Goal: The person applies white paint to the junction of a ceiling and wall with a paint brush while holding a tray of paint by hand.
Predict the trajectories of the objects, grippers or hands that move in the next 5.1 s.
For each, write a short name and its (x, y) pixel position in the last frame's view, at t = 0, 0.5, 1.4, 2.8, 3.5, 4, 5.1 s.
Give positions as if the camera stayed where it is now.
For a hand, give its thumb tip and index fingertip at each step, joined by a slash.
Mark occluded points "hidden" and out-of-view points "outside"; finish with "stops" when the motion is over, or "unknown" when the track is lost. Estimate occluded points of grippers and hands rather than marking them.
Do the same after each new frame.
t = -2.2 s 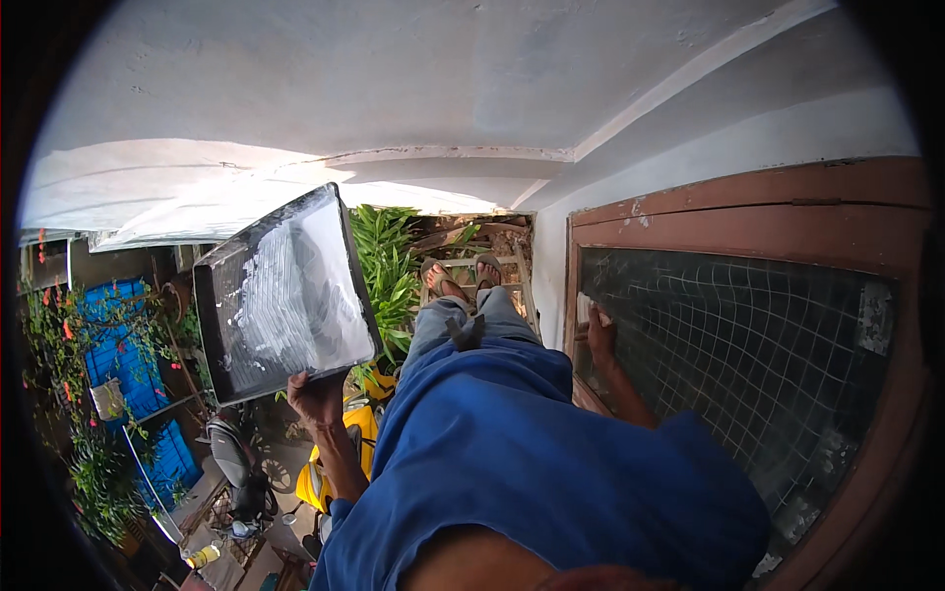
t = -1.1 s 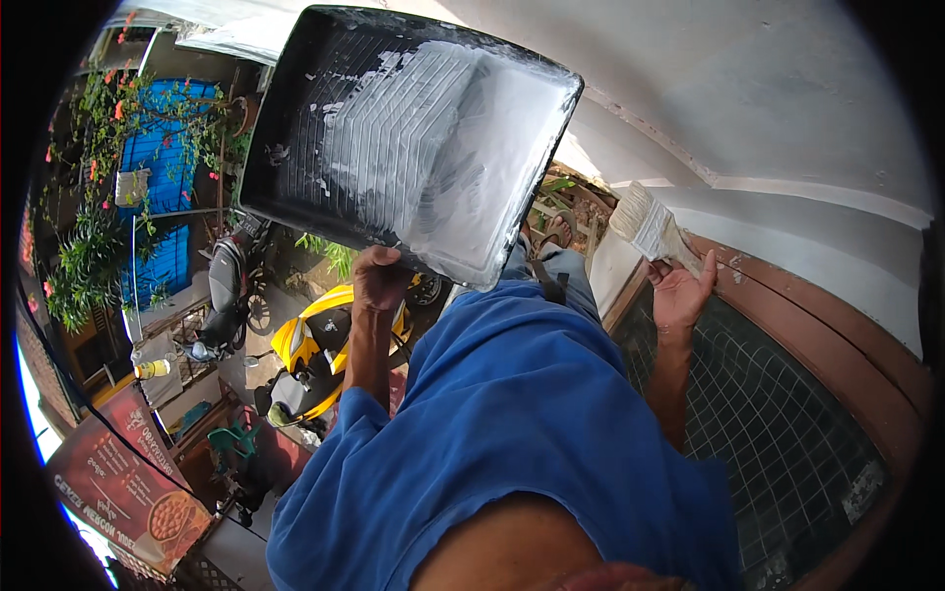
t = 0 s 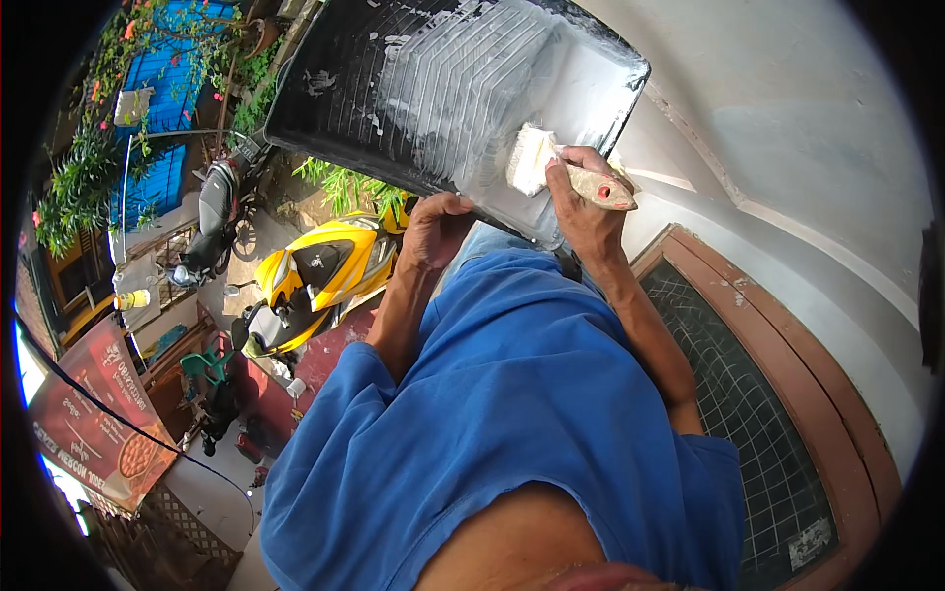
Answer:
black paint tray: (461, 100) (458, 97) (458, 82) (473, 84) (463, 80) (461, 82) (457, 87)
wooden-handled paint brush: (563, 173) (675, 207) hidden hidden hidden (840, 292) (837, 285)
left hand: (459, 200)/(467, 197) (423, 190)/(449, 163) (427, 164)/(456, 133) (446, 151)/(468, 138) (439, 153)/(454, 141) (426, 155)/(456, 134) (419, 159)/(446, 141)
right hand: (554, 162)/(562, 160) (696, 218)/(685, 201) unknown

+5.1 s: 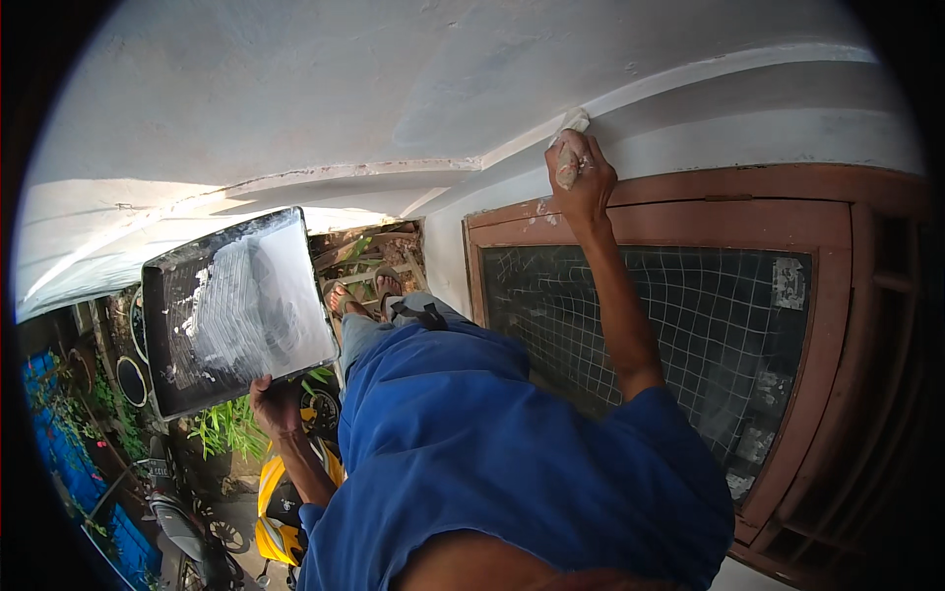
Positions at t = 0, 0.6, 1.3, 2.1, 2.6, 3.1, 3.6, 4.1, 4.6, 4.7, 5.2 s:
wooden-handled paint brush: (570, 145) (620, 140) (785, 127) (492, 175) (548, 153) (547, 156) (558, 163) (562, 168) (578, 180) (563, 197) (666, 161)
left hand: (264, 380)/(267, 350) (264, 377)/(267, 350) (262, 373)/(263, 345) (260, 380)/(262, 352) (263, 380)/(269, 353) (265, 382)/(271, 357) (265, 381)/(270, 356) (263, 377)/(270, 350) (256, 379)/(257, 347) (254, 380)/(254, 346) (244, 380)/(244, 344)
right hand: (558, 145)/(563, 137) (605, 138)/(612, 127) (772, 108)/(777, 97) (480, 182)/(485, 172) (535, 146)/(542, 142) (535, 154)/(542, 143) (543, 173)/(544, 158) (559, 180)/(557, 166) (565, 178)/(572, 172) (563, 184)/(565, 181) (671, 162)/(669, 156)

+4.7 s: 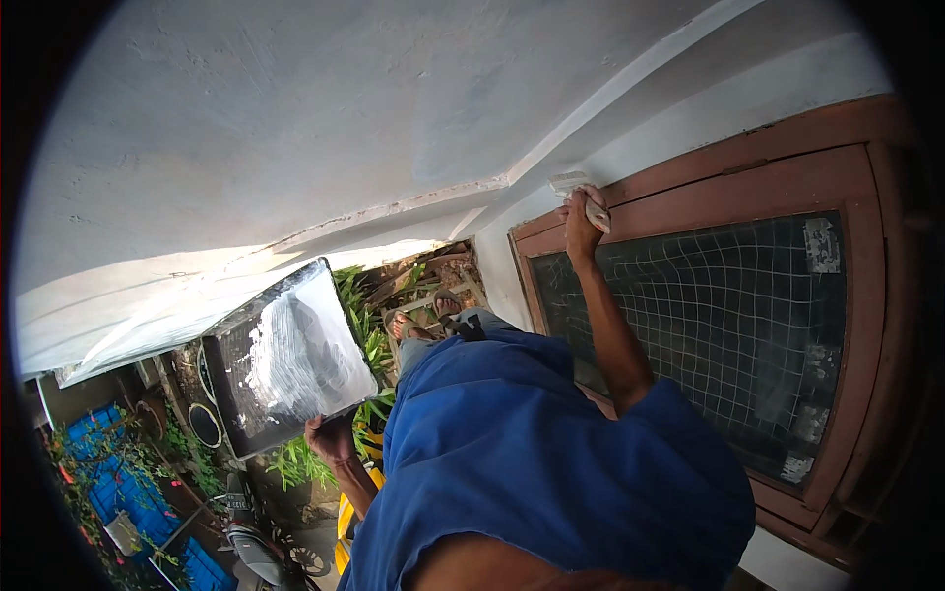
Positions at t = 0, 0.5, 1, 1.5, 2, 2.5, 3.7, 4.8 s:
black paint tray: (289, 356) (286, 354) (293, 352) (294, 358) (293, 357) (288, 368) (299, 396) hidden
wooden-handled paint brush: (582, 199) (667, 142) (569, 231) (495, 252) (444, 279) (444, 279) (371, 360) (820, 183)
left hand: (316, 419)/(313, 388) (306, 420)/(304, 388) (321, 421)/(315, 384) (333, 433)/(325, 392) (338, 426)/(332, 386) (352, 430)/(350, 406) (365, 422)/(367, 415) unknown
right hand: (579, 187)/(580, 183) (672, 142)/(670, 135) (572, 228)/(577, 216) (518, 235)/(499, 233) (456, 258)/(438, 256) (435, 277)/(430, 255) (361, 366)/(358, 356) (807, 173)/(821, 160)

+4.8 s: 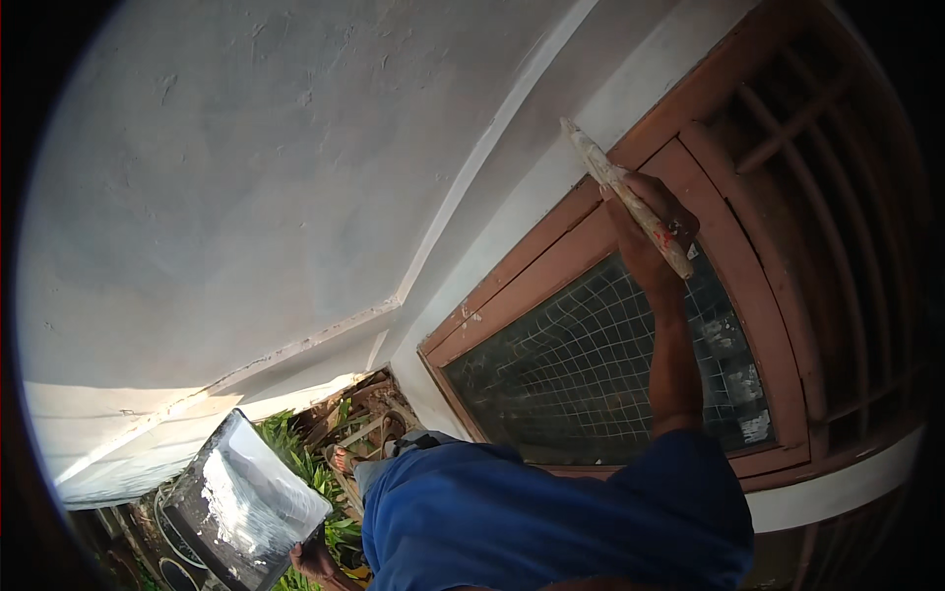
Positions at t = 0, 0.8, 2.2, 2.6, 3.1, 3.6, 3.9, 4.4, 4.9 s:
black paint tray: hidden hidden hidden hidden (251, 468) (256, 471) (253, 475) (248, 484) (247, 496)
wooden-handled paint brush: (623, 192) (646, 59) outside (646, 52) (730, 28) (495, 229) (587, 142) (421, 344) (316, 444)
right hand: (609, 191)/(617, 174) (657, 66)/(662, 60) outside (664, 56)/(662, 47) (708, 27)/(713, 19) (500, 225)/(509, 227) (567, 144)/(580, 146) (425, 333)/(422, 328) (313, 449)/(308, 437)

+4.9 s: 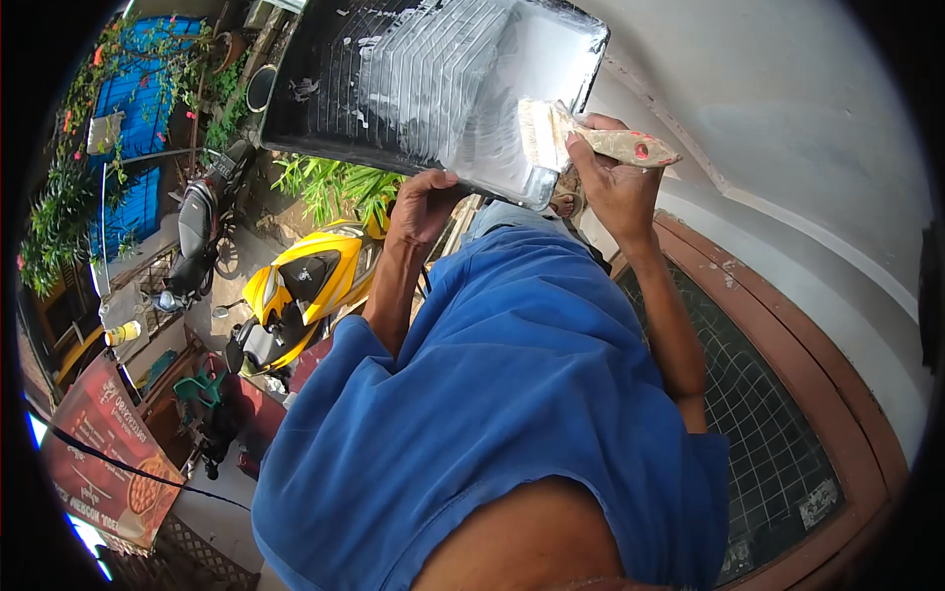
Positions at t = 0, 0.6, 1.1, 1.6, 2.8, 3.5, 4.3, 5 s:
black paint tray: (436, 77) (423, 79) (433, 90) (427, 96) (446, 71) stops
wooden-handled paint brush: (585, 140) (527, 151) (577, 152) (675, 235) (701, 200) (713, 183) (734, 190) (725, 196)
left hand: (443, 177)/(450, 173) (454, 173)/(461, 171) (431, 183)/(453, 169) (402, 167)/(423, 151) (410, 126)/(429, 107) (397, 134)/(420, 116) (401, 134)/(426, 117) (404, 132)/(424, 112)
right hand: (578, 137)/(587, 127) (510, 147)/(522, 143) (600, 153)/(598, 146) (697, 241)/(683, 231) (693, 199)/(691, 193) (707, 172)/(706, 169) (725, 177)/(727, 178) (721, 186)/(722, 184)

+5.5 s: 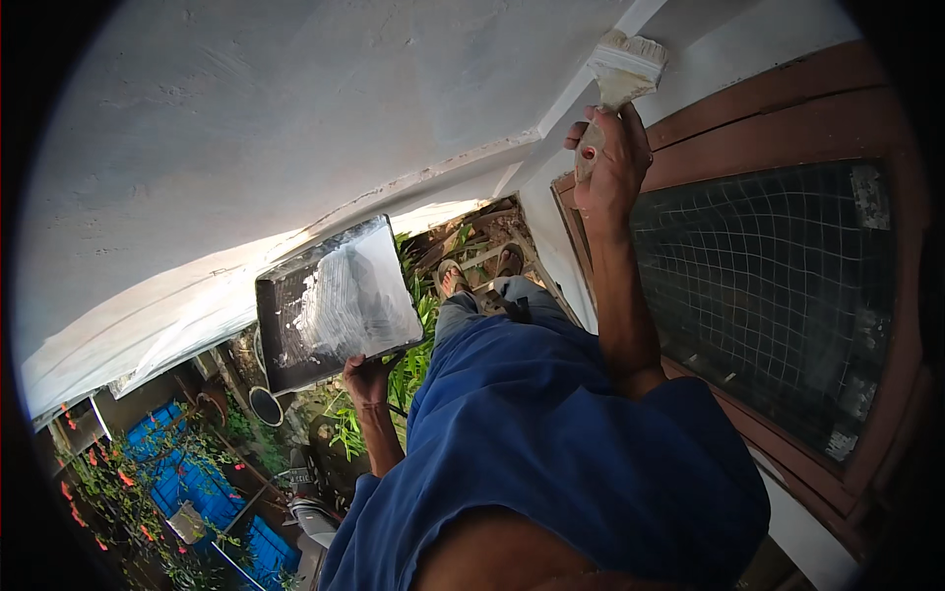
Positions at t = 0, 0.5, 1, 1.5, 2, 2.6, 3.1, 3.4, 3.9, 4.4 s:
wooden-handled paint brush: (616, 92) (561, 138) (567, 124) (553, 165) (547, 136) (603, 110) (559, 124) (551, 141) (682, 42) (565, 148)
left hand: (359, 358)/(359, 330) (365, 358)/(365, 333) (367, 362)/(370, 335) (369, 367)/(371, 340) (371, 365)/(372, 342) (370, 358)/(375, 332) (367, 363)/(373, 337) (367, 361)/(373, 337) (375, 354)/(380, 329) (368, 360)/(369, 332)
right hand: (601, 110)/(601, 97) (557, 164)/(555, 156) (563, 151)/(567, 138) (551, 188)/(563, 173) (539, 150)/(545, 146) (584, 134)/(611, 114) (551, 154)/(552, 139) (546, 170)/(548, 158) (658, 89)/(691, 66) (561, 173)/(574, 152)

